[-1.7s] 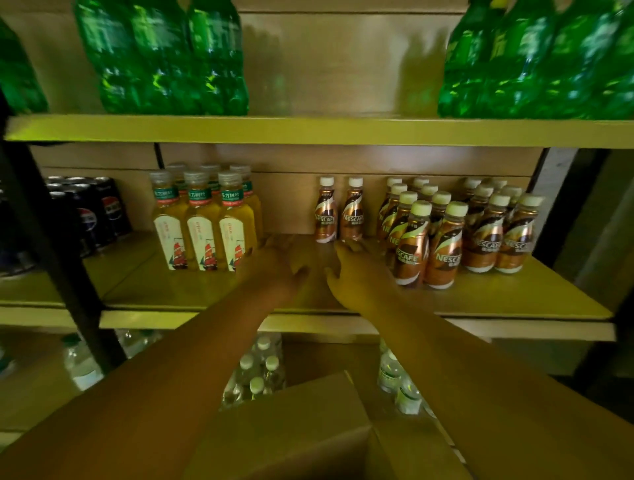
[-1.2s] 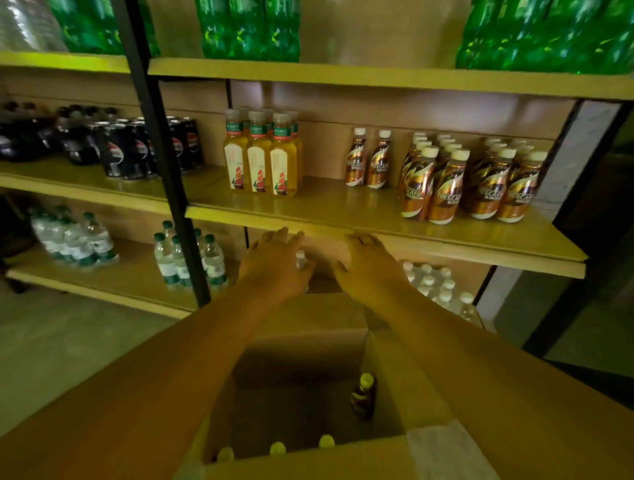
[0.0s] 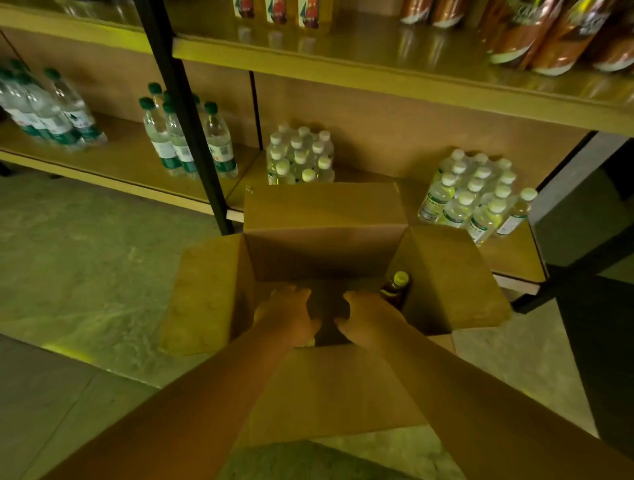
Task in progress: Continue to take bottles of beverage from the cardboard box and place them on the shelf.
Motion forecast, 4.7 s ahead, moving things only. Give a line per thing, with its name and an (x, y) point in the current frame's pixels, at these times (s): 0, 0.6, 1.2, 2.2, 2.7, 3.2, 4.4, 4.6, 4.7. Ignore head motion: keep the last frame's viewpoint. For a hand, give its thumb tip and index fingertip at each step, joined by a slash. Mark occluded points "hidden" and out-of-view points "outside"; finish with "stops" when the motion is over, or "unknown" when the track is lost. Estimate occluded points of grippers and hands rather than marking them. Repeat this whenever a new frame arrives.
brown Nescafe coffee bottle: hidden hidden (311, 320) outside outside outside (413, 10) (417, 7) (419, 6)
brown Nescafe coffee bottle: hidden hidden (354, 320) outside (461, 0) (455, 9) stops
left hand: (321, 317)/(308, 284) (308, 337)/(305, 326) (313, 305)/(308, 292) outside outside outside (423, 19)/(408, 2) (428, 18)/(414, 3) (428, 17)/(414, 3)
right hand: (337, 319)/(345, 299) (356, 335)/(355, 330) (355, 317)/(361, 307) outside outside outside (438, 32)/(464, 19) (440, 26)/(463, 17) (441, 23)/(463, 17)

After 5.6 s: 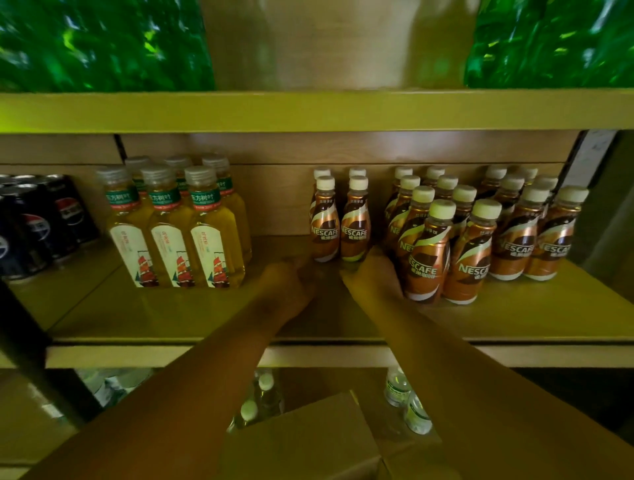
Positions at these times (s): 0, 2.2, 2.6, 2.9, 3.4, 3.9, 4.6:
brown Nescafe coffee bottle: hidden hidden hidden hidden (296, 433) (313, 280) (315, 263)
brown Nescafe coffee bottle: hidden hidden hidden hidden (390, 445) (367, 268) (361, 260)

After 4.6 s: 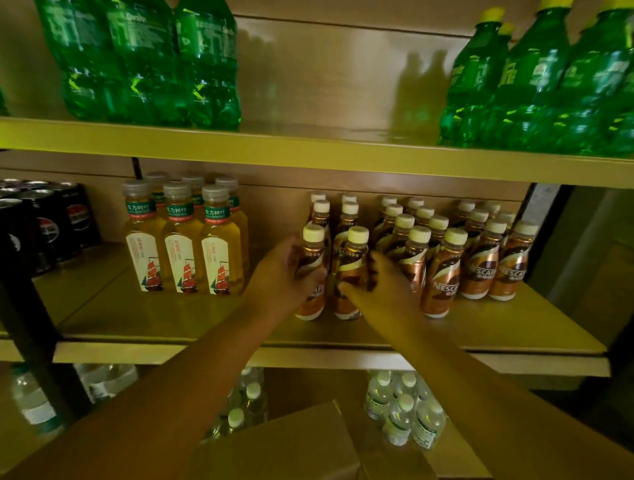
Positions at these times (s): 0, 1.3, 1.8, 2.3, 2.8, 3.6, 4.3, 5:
brown Nescafe coffee bottle: (311, 275) (318, 253) stops
brown Nescafe coffee bottle: (351, 275) (348, 255) stops
brown Nescafe coffee bottle: (413, 262) (413, 262) (413, 262) (413, 262) (413, 262) (403, 270) stops
left hand: (324, 275)/(310, 242) (330, 278)/(313, 256) (330, 282)/(310, 256) (327, 318)/(313, 274) (405, 321)/(382, 285) (420, 301)/(391, 276) (420, 303)/(398, 284) (420, 305)/(392, 286)
right hand: (339, 286)/(362, 254) (346, 282)/(359, 265) (338, 289)/(351, 275) (364, 325)/(381, 280) (464, 329)/(465, 288) (446, 298)/(452, 275) (433, 303)/(449, 282) (428, 303)/(442, 282)

